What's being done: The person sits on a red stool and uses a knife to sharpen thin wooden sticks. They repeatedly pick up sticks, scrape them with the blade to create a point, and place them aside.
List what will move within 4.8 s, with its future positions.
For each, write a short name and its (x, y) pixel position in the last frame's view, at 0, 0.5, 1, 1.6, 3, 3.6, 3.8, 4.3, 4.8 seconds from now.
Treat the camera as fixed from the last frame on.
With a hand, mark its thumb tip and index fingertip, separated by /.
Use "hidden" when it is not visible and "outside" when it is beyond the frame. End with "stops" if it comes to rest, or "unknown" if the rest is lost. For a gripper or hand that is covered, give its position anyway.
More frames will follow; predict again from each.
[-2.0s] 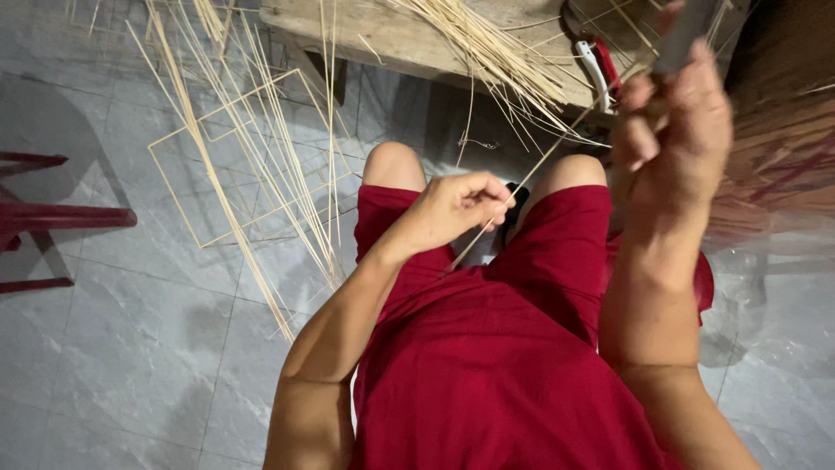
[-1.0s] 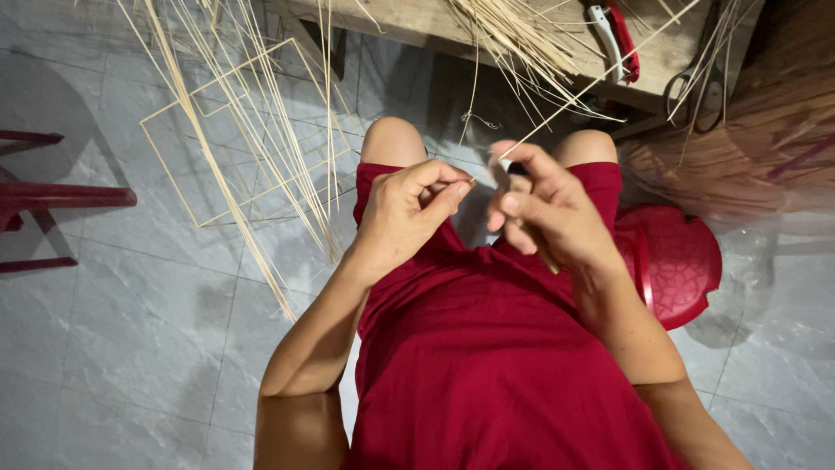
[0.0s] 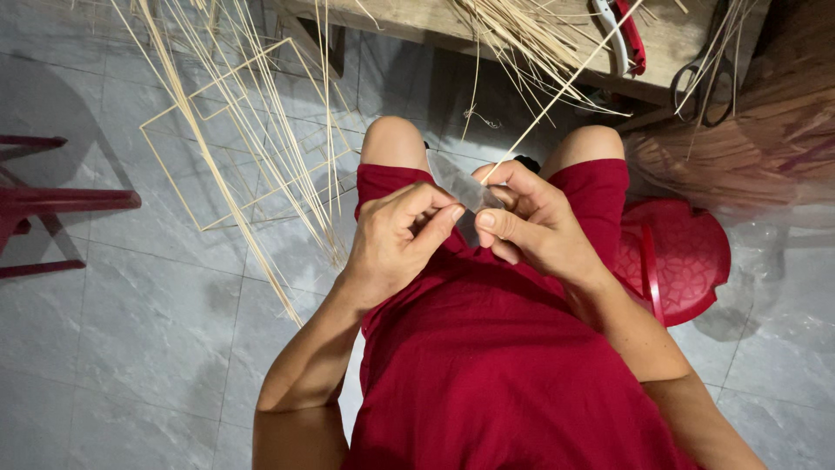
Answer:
knife with wooden handle: (478, 198) (493, 195) (533, 158) (490, 190) (541, 141) (499, 177) (533, 145) (561, 131) (557, 124)
thin bamboo stick: (558, 97) (579, 105) (587, 107) (584, 106) (541, 144) (533, 137) (510, 159) (482, 180) (453, 196)
left hand: (456, 210)/(451, 208) (452, 216)/(454, 210) (449, 212)/(448, 211) (449, 212)/(448, 207) (449, 213)/(454, 206) (442, 214)/(448, 208) (432, 221)/(438, 213) (416, 232)/(418, 226) (399, 239)/(402, 233)
right hand: (487, 215)/(476, 187) (507, 211)/(492, 171) (528, 181)/(523, 146) (489, 203)/(472, 177) (534, 159)/(531, 144) (500, 185)/(485, 163) (524, 161)/(518, 145) (562, 137)/(555, 125) (561, 127)/(553, 118)

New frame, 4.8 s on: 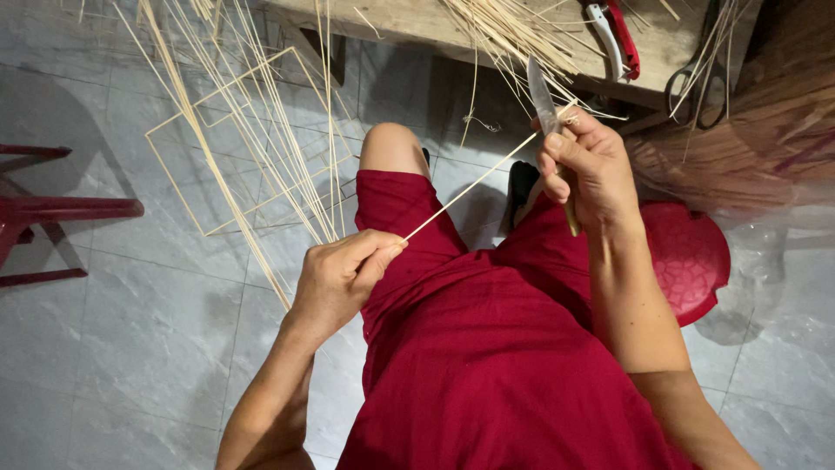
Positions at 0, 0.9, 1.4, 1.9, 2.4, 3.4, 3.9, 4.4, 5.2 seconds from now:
knife with wooden handle: (552, 133) (490, 180) (528, 156) (670, 102) (631, 77) (542, 18) (552, 35) (516, 100) (616, 136)
thin bamboo stick: (450, 204) (359, 118) (458, 104) (640, 57) (658, 31) (663, 24) stops
long thin bamboo strip: hidden hidden hidden hidden hidden (513, 32) (504, 13) (450, 46) (321, 87)
left hand: (398, 247)/(401, 240) (395, 175)/(401, 167) (465, 142)/(468, 128) (434, 148)/(437, 134) (433, 134)/(440, 118) (425, 94)/(440, 75) (452, 105)/(460, 91) (473, 69)/(479, 55) (374, 93)/(385, 76)
right hand: (555, 136)/(548, 127) (479, 193)/(463, 191) (513, 172)/(509, 171) (639, 100)/(641, 99) (640, 72)/(649, 52) (525, 38)/(517, 51) (534, 55)/(526, 65) (498, 115)/(492, 125) (634, 178)/(625, 168)

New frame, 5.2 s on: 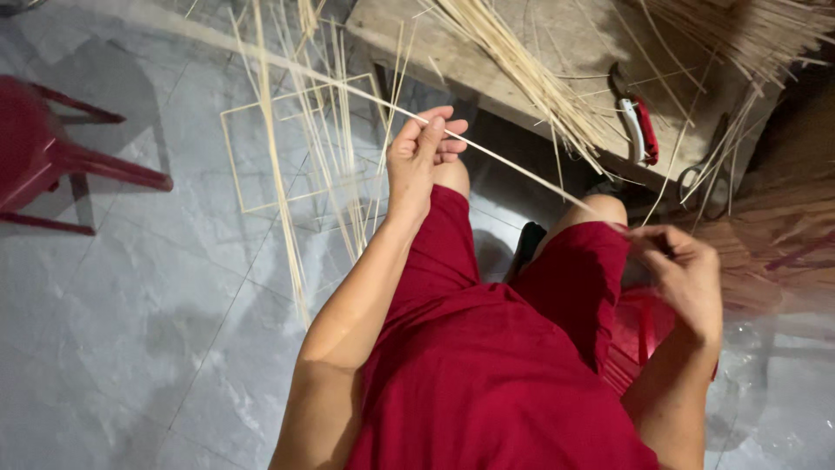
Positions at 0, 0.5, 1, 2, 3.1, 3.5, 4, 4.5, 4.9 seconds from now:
knife with wooden handle: (633, 204) (708, 243) (592, 257) (555, 319) (548, 316) (550, 312) (540, 305) (534, 300) (571, 290)
long thin bamboo strip: (391, 107) (439, 213) (401, 299) (424, 335) (428, 333) (419, 347) (418, 339) (516, 251) (523, 251)
left hand: (436, 120)/(448, 110) (410, 231)/(430, 221) (534, 266)/(535, 247) (508, 262)/(522, 257) (511, 263)/(528, 255) (514, 265)/(532, 254) (526, 260)/(526, 254) (517, 260)/(521, 251) (515, 265)/(525, 251)
right hand: (644, 246)/(637, 236) (672, 221)/(670, 229) (558, 255)/(554, 252) (578, 312)/(547, 241) (573, 307)/(552, 245) (574, 300)/(553, 249) (564, 287)/(548, 242) (556, 279)/(538, 244) (596, 273)/(573, 238)

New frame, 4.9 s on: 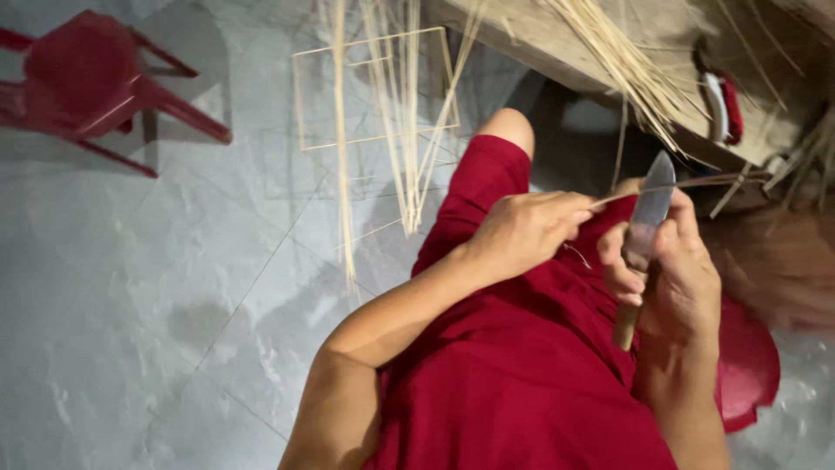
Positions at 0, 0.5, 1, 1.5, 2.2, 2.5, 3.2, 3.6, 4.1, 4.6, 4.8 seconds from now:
knife with wooden handle: (641, 245) (641, 254) (677, 252) (679, 251) (625, 231) (598, 220) (620, 183) (707, 159) (680, 156) (747, 160) (820, 153)
long thin bamboo strip: (594, 204) (600, 212) (609, 210) (662, 190) (654, 180) (670, 145) (663, 157) (665, 169) (627, 142) (656, 173) (661, 183)
left hand: (583, 218)/(594, 206) (591, 224)/(598, 211) (594, 225)/(609, 205) (591, 207)/(610, 191) (581, 228)/(603, 246) (558, 234)/(572, 259) (517, 251)/(542, 234) (512, 234)/(529, 244) (522, 210)/(541, 205) (473, 236)/(481, 258) (451, 241)/(458, 265)
right hand: (673, 226)/(649, 195) (674, 226)/(649, 200) (717, 227)/(684, 222) (728, 226)/(692, 205) (627, 233)/(651, 203) (587, 233)/(618, 174) (612, 210)/(633, 166) (685, 183)/(703, 148) (677, 175)/(704, 132) (746, 160)/(778, 118) (813, 154)/outside

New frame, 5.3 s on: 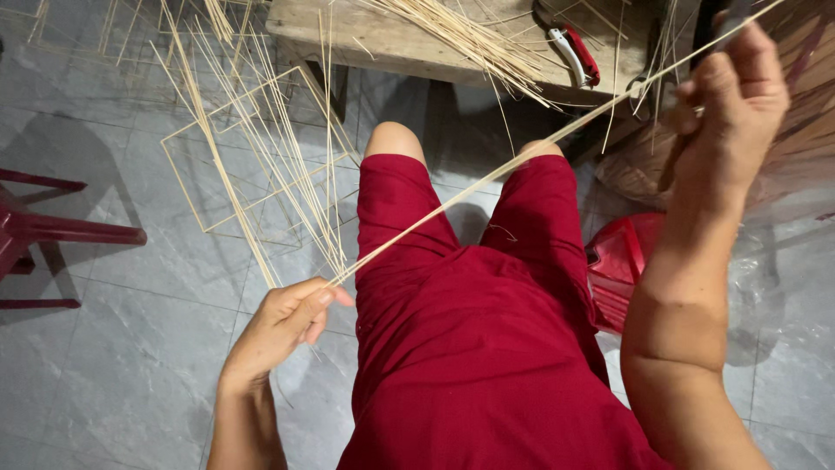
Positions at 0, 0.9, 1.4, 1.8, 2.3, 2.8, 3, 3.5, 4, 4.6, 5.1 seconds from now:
knife with wooden handle: (705, 72) (511, 172) (524, 159) (558, 137) (540, 141) (613, 121) (615, 124) (571, 148) (560, 153) (546, 158) (540, 131)
long thin bamboo strip: (522, 158) (447, 185) (438, 200) (443, 195) (476, 185) (496, 181) (473, 193) (150, 219) (215, 195) (225, 202) (230, 197)
left hand: (329, 290)/(348, 305) (374, 272)/(394, 270) (365, 259)/(383, 254) (366, 263)/(382, 258) (390, 283)/(403, 277) (382, 287)/(401, 281) (367, 286)/(391, 282) (165, 245)/(177, 223) (224, 218)/(227, 204) (233, 201)/(231, 190) (237, 220)/(223, 203)
right hand: (711, 58)/(725, 34) (488, 163)/(473, 160) (490, 154)/(484, 155) (523, 130)/(507, 129) (506, 130)/(498, 133) (598, 85)/(592, 87) (611, 92)/(596, 95) (567, 120)/(542, 128) (544, 131)/(526, 139) (534, 130)/(520, 136) (519, 122)/(507, 126)

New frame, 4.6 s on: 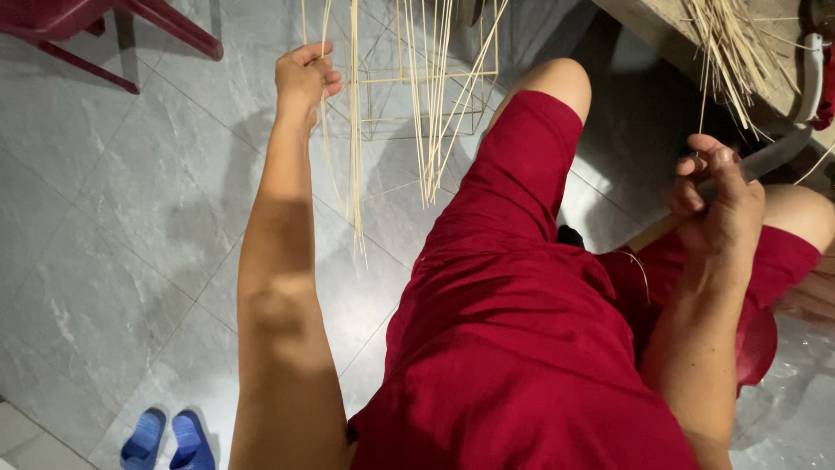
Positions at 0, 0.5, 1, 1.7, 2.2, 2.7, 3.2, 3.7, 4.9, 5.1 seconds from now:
knife with wooden handle: (715, 187) (735, 154) (754, 112) (689, 74) (743, 72) (703, 87) (778, 70) (825, 80) (775, 55) (775, 64)
thin bamboo stick: hidden hidden hidden hidden (732, 11) (686, 61) (706, 85) (609, 70) (659, 92) (648, 97)
left hand: (327, 62)/(329, 47) (322, 85)/(315, 58) (313, 83)/(302, 54) (613, 79)/(626, 73) (606, 73)/(618, 63) (635, 115)/(640, 118) (607, 163)/(599, 170) (492, 153)/(493, 156) (509, 183)/(508, 186) (502, 181)/(510, 184)
right hand: (726, 147)/(699, 146) (718, 132)/(694, 127) (748, 75)/(729, 74) (673, 69)/(696, 67) (724, 53)/(716, 53) (682, 68)/(675, 71) (764, 40)/(769, 40) outside (754, 29)/(744, 27) (755, 38)/(736, 41)

